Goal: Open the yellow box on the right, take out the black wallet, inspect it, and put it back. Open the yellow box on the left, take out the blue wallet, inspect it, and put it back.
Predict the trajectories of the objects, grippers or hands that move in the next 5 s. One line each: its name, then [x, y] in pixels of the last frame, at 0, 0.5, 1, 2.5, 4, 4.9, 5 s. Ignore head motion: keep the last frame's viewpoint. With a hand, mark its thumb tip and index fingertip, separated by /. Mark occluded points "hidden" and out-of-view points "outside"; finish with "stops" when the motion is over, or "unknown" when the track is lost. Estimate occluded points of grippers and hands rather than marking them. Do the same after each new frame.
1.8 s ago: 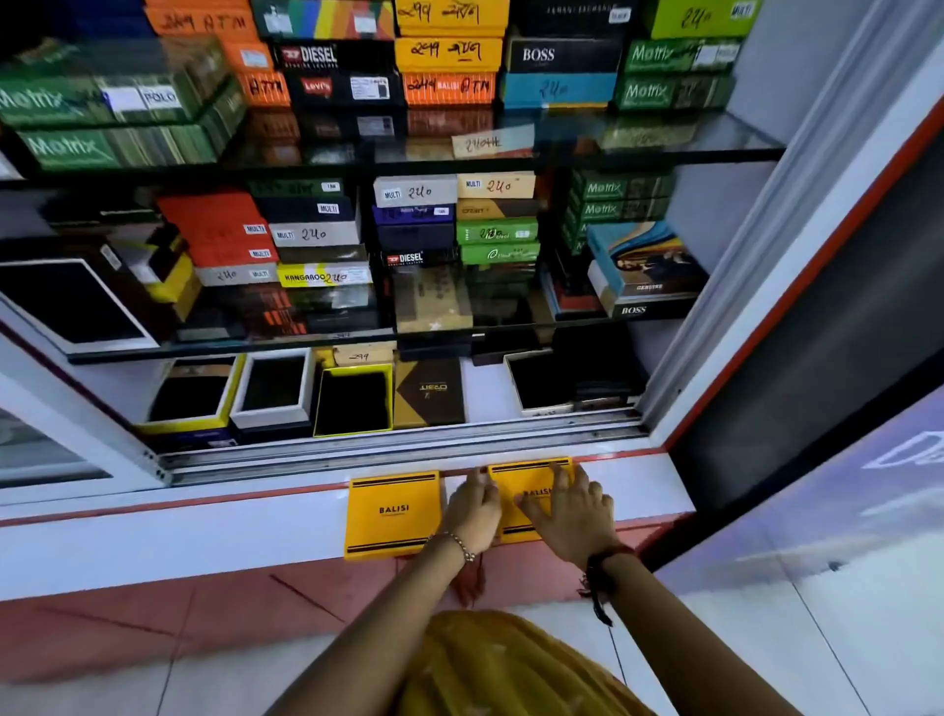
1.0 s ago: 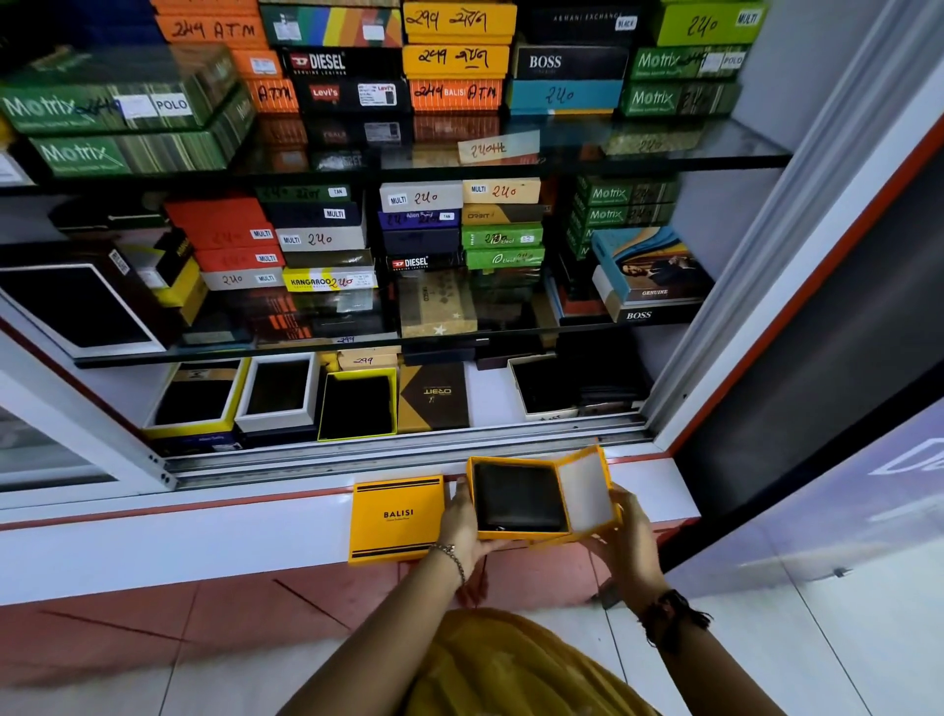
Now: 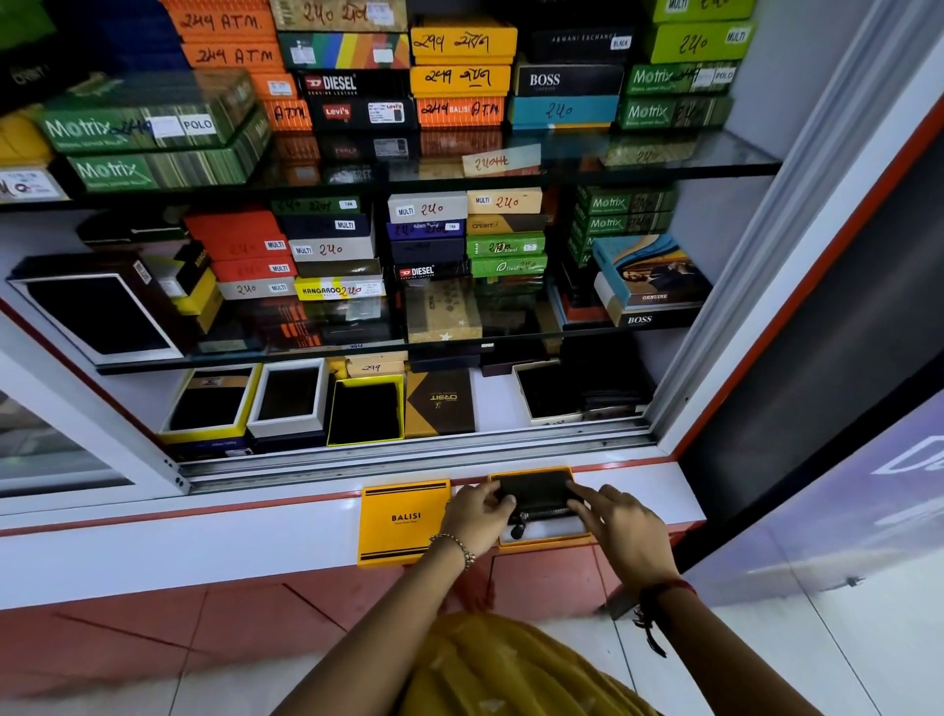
black wallet: [534, 493] [536, 476] [524, 459] [548, 470] [499, 536] stops
yellow box tray: [404, 524] [404, 524] [404, 524] [404, 524] [380, 528] [384, 540] [380, 544]
left hand: [511, 496]/[498, 482] [518, 495]/[509, 468] [505, 472]/[495, 452] [523, 494]/[501, 440] [368, 503]/[412, 520] [367, 520]/[369, 508] [370, 524]/[367, 512]
right hand: [576, 500]/[574, 482] [572, 495]/[567, 457] [533, 486]/[529, 491] [542, 502]/[535, 507] [379, 545]/[417, 493] [455, 537]/[450, 513] [448, 541]/[449, 511]

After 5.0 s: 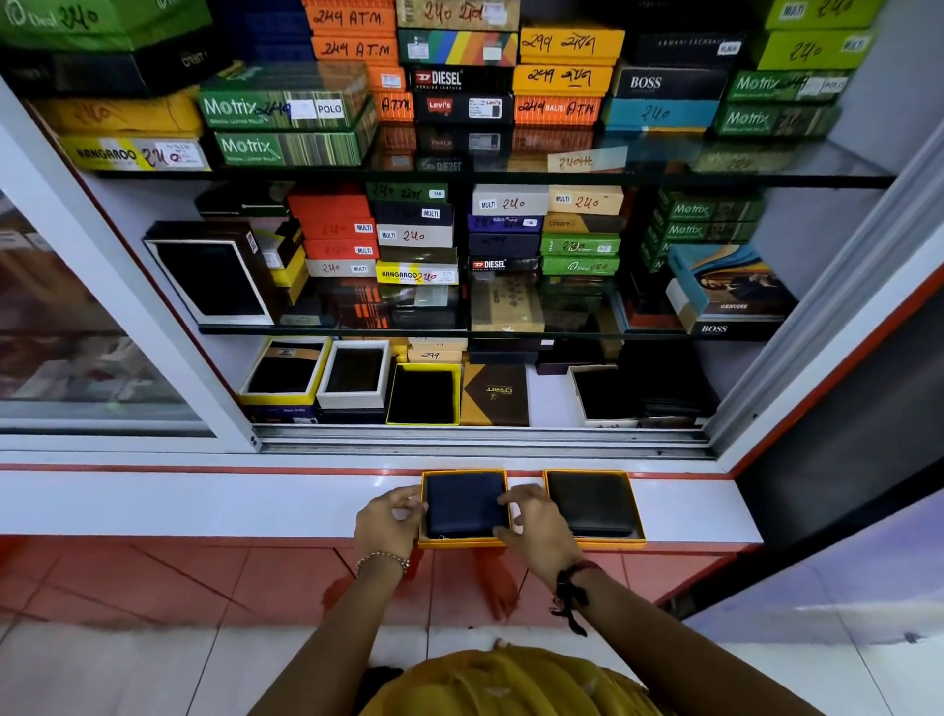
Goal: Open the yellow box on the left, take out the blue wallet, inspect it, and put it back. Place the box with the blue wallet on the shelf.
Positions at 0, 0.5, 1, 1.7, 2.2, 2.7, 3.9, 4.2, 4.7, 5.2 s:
yellow box tray: [465, 508] [461, 524] [461, 524] [461, 524] [461, 524] [461, 524] [465, 503] [465, 371] [425, 262] [416, 258]
blue wallet: [465, 503] [460, 484] [469, 461] [456, 457] [467, 494] [456, 453] [467, 498] [467, 376] [426, 267] [418, 261]
left hand: [425, 501]/[422, 490] [421, 470]/[426, 507] [437, 473]/[435, 457] [405, 447]/[429, 460] [417, 462]/[483, 480] [405, 464]/[413, 436] [436, 508]/[427, 490] [431, 407]/[412, 369] [394, 292]/[371, 262] [387, 289]/[361, 257]
right hand: [498, 528]/[500, 499] [489, 485]/[487, 468] [502, 473]/[501, 437] [525, 454]/[520, 460] [492, 483]/[485, 487] [542, 443]/[536, 448] [503, 505]/[517, 492] [511, 398]/[529, 359] [458, 286]/[477, 254] [460, 282]/[484, 252]

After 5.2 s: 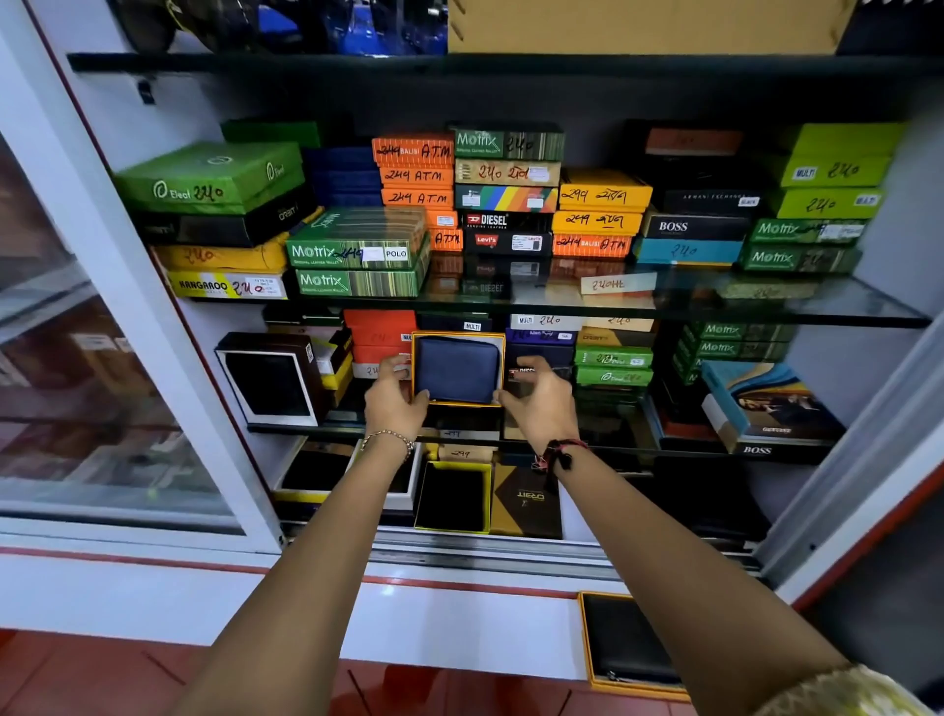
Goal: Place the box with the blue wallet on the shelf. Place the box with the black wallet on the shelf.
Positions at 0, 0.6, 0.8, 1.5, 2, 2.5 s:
yellow box tray: [631, 645] [631, 645] [638, 648] [633, 413] [592, 366] [592, 365]
black wallet: [631, 641] [631, 641] [637, 642] [636, 412] [594, 364] [595, 365]
left hand: [427, 395]/[404, 364] [582, 540]/[571, 540] [596, 625]/[581, 655] [587, 427]/[567, 398] [555, 384]/[537, 356] [558, 385]/[533, 352]
right hand: [498, 393]/[521, 363] [627, 538]/[642, 554] [681, 642]/[691, 654] [657, 443]/[672, 417] [611, 391]/[633, 372] [609, 393]/[636, 375]

